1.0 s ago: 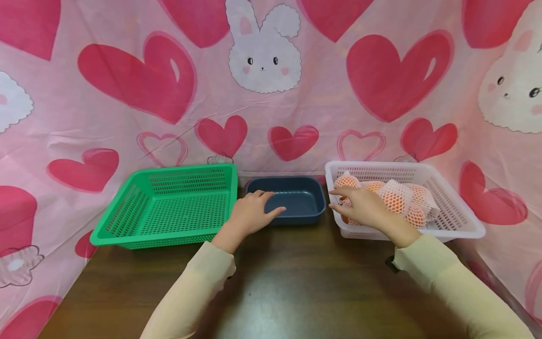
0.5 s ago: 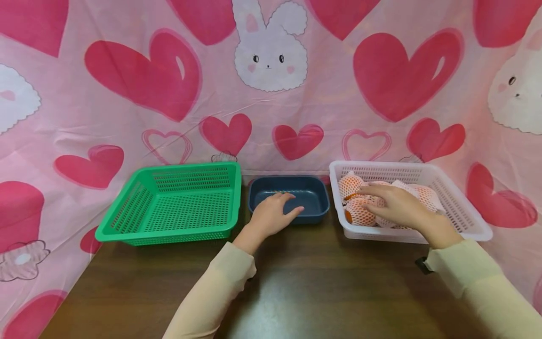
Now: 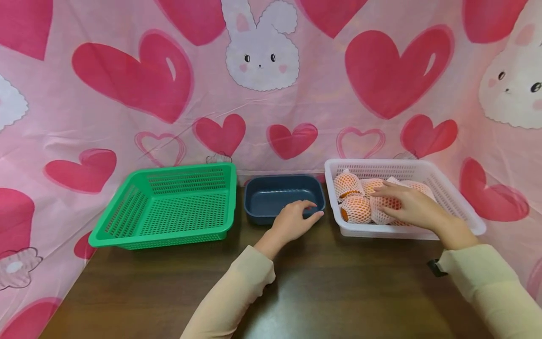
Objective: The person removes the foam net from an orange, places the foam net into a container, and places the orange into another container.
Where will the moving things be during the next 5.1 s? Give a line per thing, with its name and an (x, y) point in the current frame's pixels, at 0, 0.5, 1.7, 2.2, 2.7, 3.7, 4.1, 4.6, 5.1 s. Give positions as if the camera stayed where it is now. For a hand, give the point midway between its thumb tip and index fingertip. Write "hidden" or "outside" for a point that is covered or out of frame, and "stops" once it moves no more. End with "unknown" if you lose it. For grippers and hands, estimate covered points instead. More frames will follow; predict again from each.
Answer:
orange: (386, 206) (386, 206) (386, 205) (386, 204) (377, 204) (346, 210) (316, 218) (291, 245) (279, 264)
white foam net: (386, 205) (386, 205) (385, 205) (385, 204) (375, 204) (344, 211) (314, 219) (290, 245) (280, 264)
left hand: (320, 210) (334, 212) (338, 212) (337, 214) (331, 217) (291, 228) (282, 236) (274, 242) (271, 258)
right hand: (378, 205) (381, 211) (383, 209) (384, 207) (376, 206) (343, 216) (314, 223) (289, 246) (279, 261)

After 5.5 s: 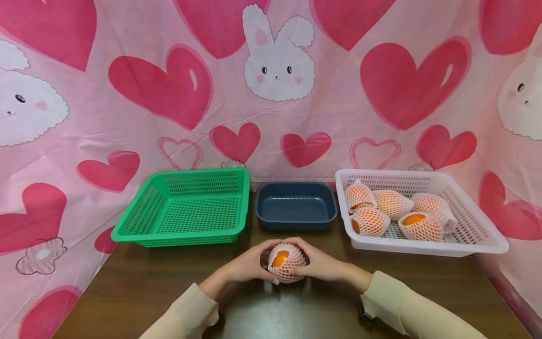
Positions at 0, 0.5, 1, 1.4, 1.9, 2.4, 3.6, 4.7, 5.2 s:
orange: (286, 263) (289, 261) (289, 257) (286, 257) (281, 259) (280, 262) (268, 259) stops
white foam net: (287, 263) (289, 262) (289, 255) (286, 255) (283, 258) (282, 260) (272, 257) (269, 254) (269, 250)
left hand: (283, 264) (284, 259) (285, 253) (285, 258) (282, 258) (282, 260) (269, 261) (267, 255) (269, 255)
right hand: (285, 259) (287, 259) (288, 257) (284, 256) (283, 254) (284, 255) (274, 261) (275, 260) (274, 252)

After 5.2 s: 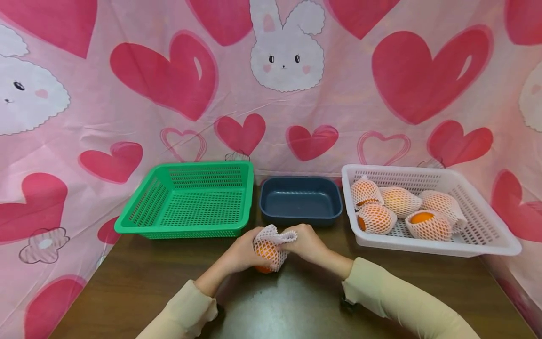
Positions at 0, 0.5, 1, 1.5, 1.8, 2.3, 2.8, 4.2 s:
white foam net: (273, 246) (275, 240) (277, 229) (284, 201) (290, 191) (290, 195) (292, 201) (285, 202)
right hand: (278, 249) (278, 240) (280, 226) (289, 199) (294, 190) (296, 195) (307, 194) (296, 188)

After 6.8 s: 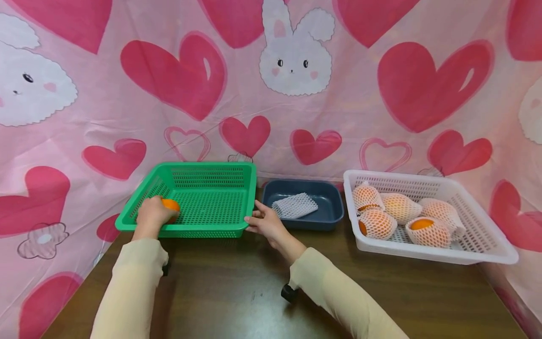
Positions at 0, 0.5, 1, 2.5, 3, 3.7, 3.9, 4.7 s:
orange: (167, 210) (165, 213) (165, 214) (158, 217) stops
left hand: (165, 210) (164, 217) (164, 215) (186, 190) (217, 188) (263, 196) (272, 197) (322, 211)
right hand: (249, 211) (249, 210) (249, 210) (268, 208) (297, 202) (340, 200) (351, 204) (377, 223)

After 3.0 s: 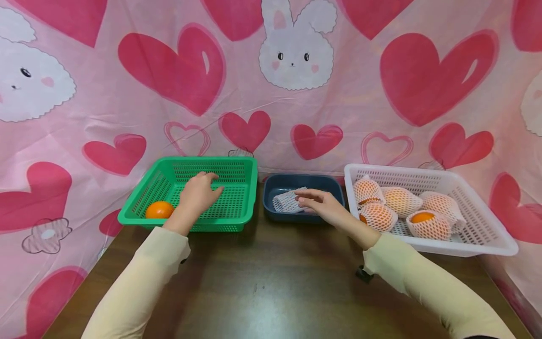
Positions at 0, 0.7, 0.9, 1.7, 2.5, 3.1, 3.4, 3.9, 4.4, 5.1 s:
left hand: (218, 184) (264, 191) (273, 193) (323, 205) (356, 220) stops
right hand: (298, 197) (341, 195) (352, 198) (378, 217) (372, 221) (370, 221) (369, 221) (369, 220) (370, 218) (378, 215)

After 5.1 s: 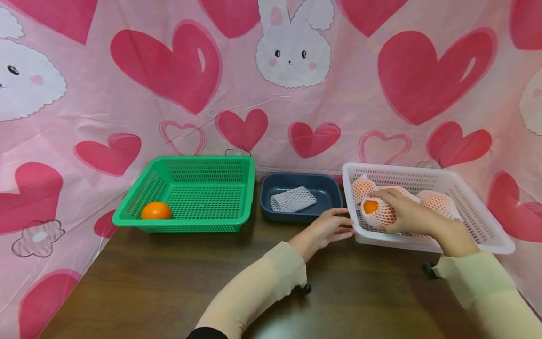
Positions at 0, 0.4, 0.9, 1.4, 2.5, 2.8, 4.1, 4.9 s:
orange in pinkish foam net: (378, 211) (377, 207) (357, 202) (333, 218) (299, 245) (296, 247) (293, 249) (291, 251)
left hand: (354, 217) (350, 215) (333, 210) (306, 205) (300, 236) (295, 240) stops
right hand: (376, 214) (375, 211) (358, 206) (333, 220) (299, 243) stops

